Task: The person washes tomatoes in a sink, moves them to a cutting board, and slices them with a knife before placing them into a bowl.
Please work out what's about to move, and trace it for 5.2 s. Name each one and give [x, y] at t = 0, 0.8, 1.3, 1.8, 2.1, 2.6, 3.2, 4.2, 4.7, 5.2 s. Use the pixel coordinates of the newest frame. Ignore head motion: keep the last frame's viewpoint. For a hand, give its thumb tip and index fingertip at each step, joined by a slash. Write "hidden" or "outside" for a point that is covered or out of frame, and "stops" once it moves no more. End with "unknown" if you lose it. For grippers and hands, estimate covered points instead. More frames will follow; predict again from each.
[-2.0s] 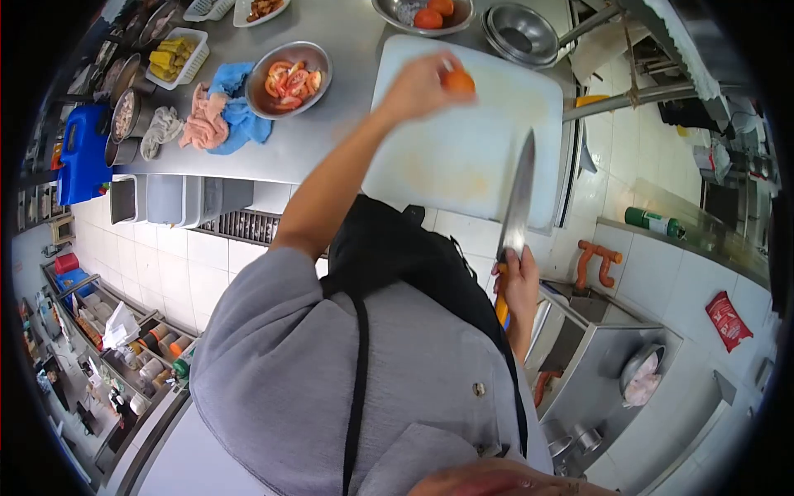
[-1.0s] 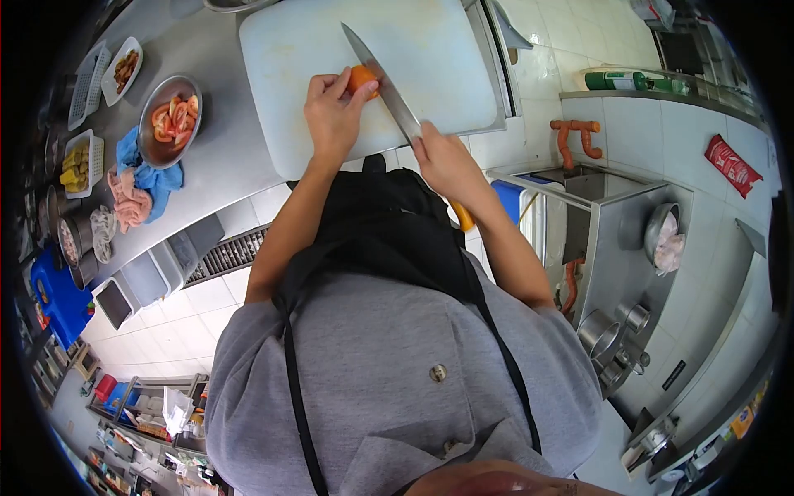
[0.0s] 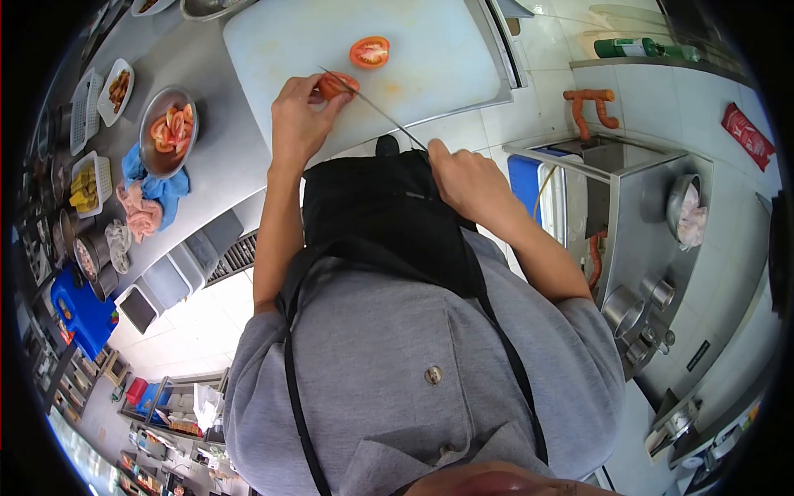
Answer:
large knife with yellow handle: [399, 128] [400, 129] [366, 114] [382, 135] [356, 120] [380, 137] [354, 125] [368, 119] [225, 138] [464, 88]
red tomato: [336, 87] [330, 95] [328, 96] [327, 101] [323, 102] [328, 104] [326, 107] [321, 69] [149, 123] [379, 53]
left hand: [347, 93]/[327, 71] [341, 103]/[320, 84] [338, 104]/[317, 87] [333, 113]/[309, 90] [331, 113]/[309, 92] [310, 114]/[306, 101] [301, 111]/[302, 103] [337, 68]/[322, 53] [155, 105]/[148, 107] [380, 61]/[369, 34]
right hand: [437, 162]/[442, 154] [447, 165]/[451, 157] [413, 147]/[412, 137] [427, 166]/[435, 160] [397, 150]/[403, 142] [427, 165]/[433, 159] [397, 149]/[400, 141] [381, 132]/[377, 139] [250, 139]/[266, 142] [468, 110]/[461, 115]

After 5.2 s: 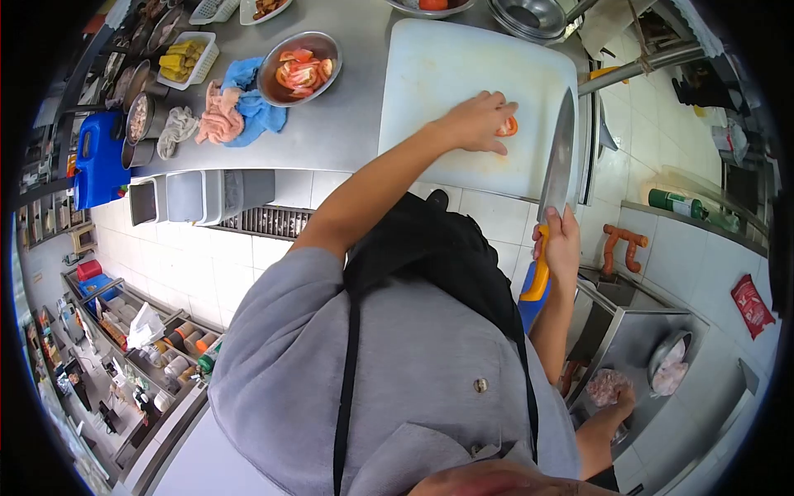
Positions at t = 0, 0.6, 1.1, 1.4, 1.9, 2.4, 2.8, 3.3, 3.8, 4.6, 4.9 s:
large knife with yellow handle: [555, 186] [520, 191] [514, 188] [511, 182] [502, 161] [508, 188] [506, 183] [506, 178] [510, 187] [506, 179] [494, 168]
red tomato: [506, 125] [480, 126] [483, 123] [489, 124] [487, 124] [486, 129] [480, 127] [484, 129] stops
left hand: [504, 132]/[507, 106] [481, 138]/[495, 109] [481, 117]/[483, 101] [486, 108]/[482, 103] [483, 107]/[477, 101] [478, 114]/[476, 109] [472, 113]/[471, 109] [475, 117]/[478, 109] [476, 120]/[479, 114] [474, 123]/[476, 118] [469, 121]/[471, 117]
right hand: [549, 204]/[541, 205] [523, 224]/[527, 228] [518, 223]/[524, 227] [516, 222]/[523, 226] [512, 208]/[517, 205] [518, 232]/[524, 231] [519, 220]/[522, 220] [520, 225]/[522, 219] [523, 230]/[529, 230] [521, 220]/[528, 220] [508, 209]/[512, 207]

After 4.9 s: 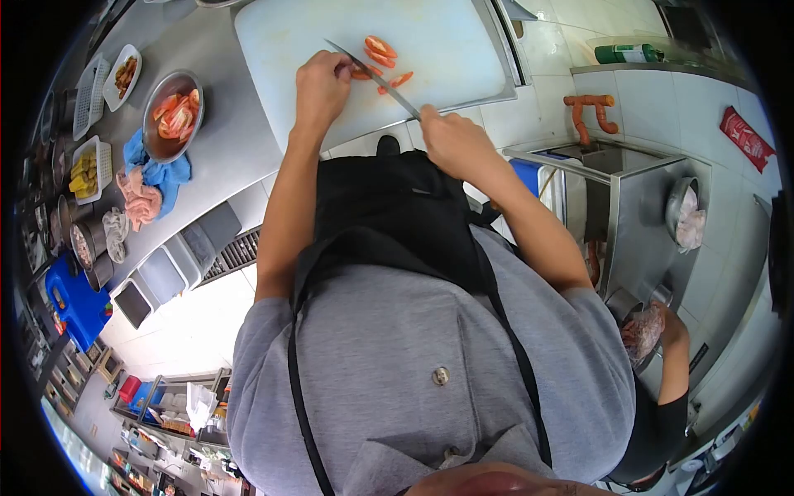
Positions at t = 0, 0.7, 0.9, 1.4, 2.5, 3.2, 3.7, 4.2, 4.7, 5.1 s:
large knife with yellow handle: [396, 94] [460, 92] [436, 114] [280, 109] [433, 74] [424, 95] [425, 102] [394, 86] [421, 118] [403, 113]
red tomato: [371, 66] [375, 60] [388, 58] [231, 77] hidden hidden hidden hidden hidden hidden
red tomato: hidden hidden hidden outside [340, 38] [371, 58] [367, 56] [375, 57] [363, 75] [355, 82]
left hand: [348, 62]/[348, 58] [374, 56]/[361, 36] [416, 63]/[393, 33] [233, 56]/[216, 49] [355, 45]/[348, 17] [369, 52]/[366, 38] [369, 45]/[354, 42] [371, 54]/[355, 46] [366, 84]/[355, 61] [354, 89]/[343, 69]
right hand: [432, 127]/[437, 123] [471, 116]/[461, 117] [446, 129]/[437, 133] [284, 109]/[292, 117] [445, 101]/[445, 112] [443, 130]/[451, 132] [448, 138]/[460, 142] [414, 114]/[423, 113] [463, 160]/[469, 154] [439, 145]/[442, 138]

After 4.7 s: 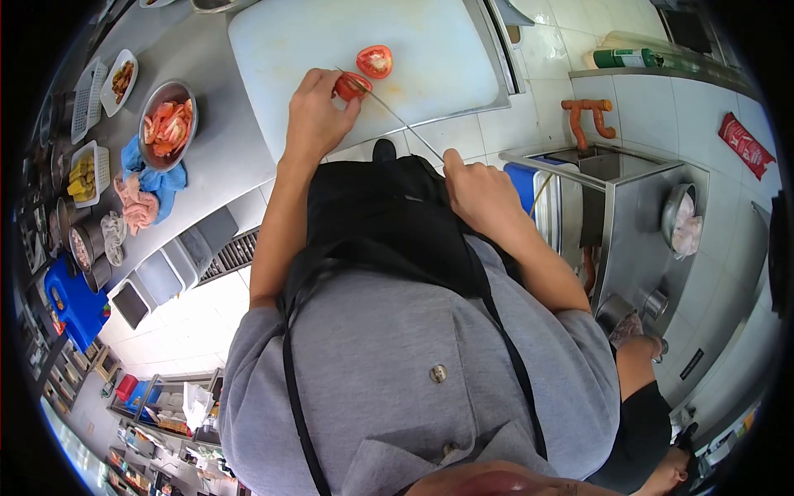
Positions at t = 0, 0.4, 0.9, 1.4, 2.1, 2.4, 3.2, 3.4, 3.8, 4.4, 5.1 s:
large knife with yellow handle: [409, 129] [392, 123] [394, 129] [407, 129] [355, 119] [376, 127] [356, 122] [363, 126] [355, 127] [405, 88] [338, 122]
red tomato: [351, 87] [343, 93] [340, 97] [337, 102] [336, 112] [341, 120] [343, 120] [345, 120] [341, 116] [340, 103] [299, 87]
left hand: [355, 95]/[344, 72] [343, 99]/[333, 79] [345, 103]/[330, 82] [340, 109]/[324, 85] [317, 103]/[316, 98] [327, 116]/[331, 105] [328, 119]/[330, 112] [330, 121]/[332, 114] [328, 120]/[328, 113] [353, 121]/[328, 81] [316, 75]/[296, 62]
right hand: [451, 172]/[458, 165] [428, 156]/[431, 148] [429, 162]/[437, 158] [438, 167]/[445, 162] [392, 152]/[397, 146] [412, 163]/[420, 159] [383, 144]/[395, 140] [394, 149]/[405, 144] [391, 153]/[399, 146] [423, 107]/[432, 112] [341, 134]/[341, 141]

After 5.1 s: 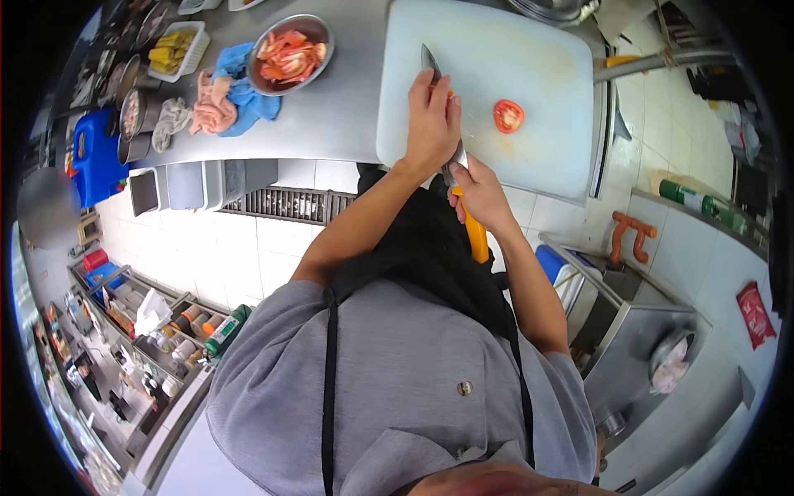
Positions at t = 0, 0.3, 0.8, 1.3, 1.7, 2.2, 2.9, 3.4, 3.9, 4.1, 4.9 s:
large knife with yellow handle: [453, 149] [352, 90] [556, 159] [550, 200] [537, 181] [529, 149] [527, 151] [532, 171] [538, 181] [538, 182] [520, 181]
red tomato: [437, 99] [291, 50] [503, 115] [515, 117] [519, 105] [521, 105] [514, 103] [504, 109] [510, 123] [514, 128] [501, 130]
left hand: [457, 98]/[446, 75] [308, 24]/[296, 14] [468, 83]/[464, 64] [516, 114]/[511, 97] [519, 96]/[514, 84] [515, 93]/[508, 85] [507, 90]/[503, 83] [501, 95]/[505, 84] [502, 113]/[504, 105] [505, 116]/[507, 106] [496, 122]/[491, 116]
right hand: [451, 161]/[446, 166] [365, 107]/[375, 120] [546, 173]/[538, 171] [544, 220]/[542, 226] [536, 217]/[543, 220] [534, 198]/[539, 193] [535, 200]/[539, 194] [539, 215]/[543, 213] [547, 222]/[554, 224] [545, 223]/[553, 225] [533, 233]/[540, 230]

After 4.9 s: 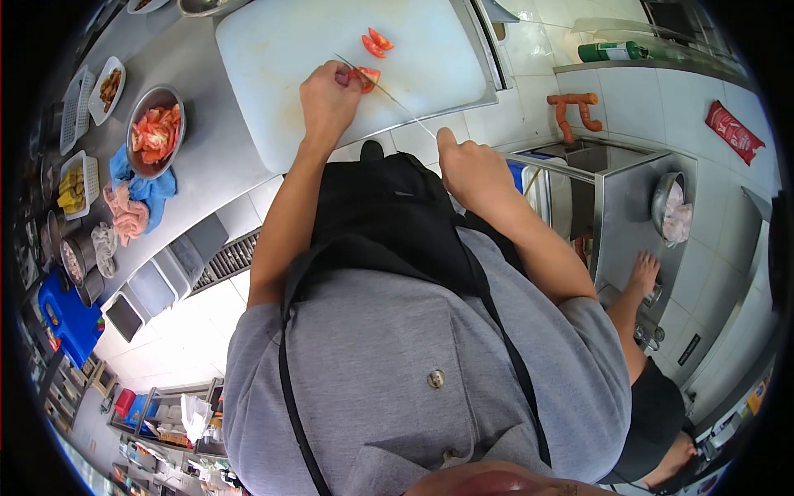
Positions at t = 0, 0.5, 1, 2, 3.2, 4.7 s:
large knife with yellow handle: [407, 113] [406, 103] [403, 115] [430, 108] [240, 93] [345, 35]
red tomato: [365, 78] [357, 80] [359, 81] [377, 55] [139, 145] hidden
left hand: [356, 74]/[349, 71] [348, 71]/[342, 69] [345, 76]/[338, 74] [393, 65]/[376, 31] [135, 145]/[132, 142] [149, 142]/[149, 137]
right hand: [449, 155]/[454, 148] [437, 135]/[443, 130] [440, 148]/[447, 144] [441, 128]/[436, 136] [245, 108]/[252, 112] [359, 69]/[375, 56]

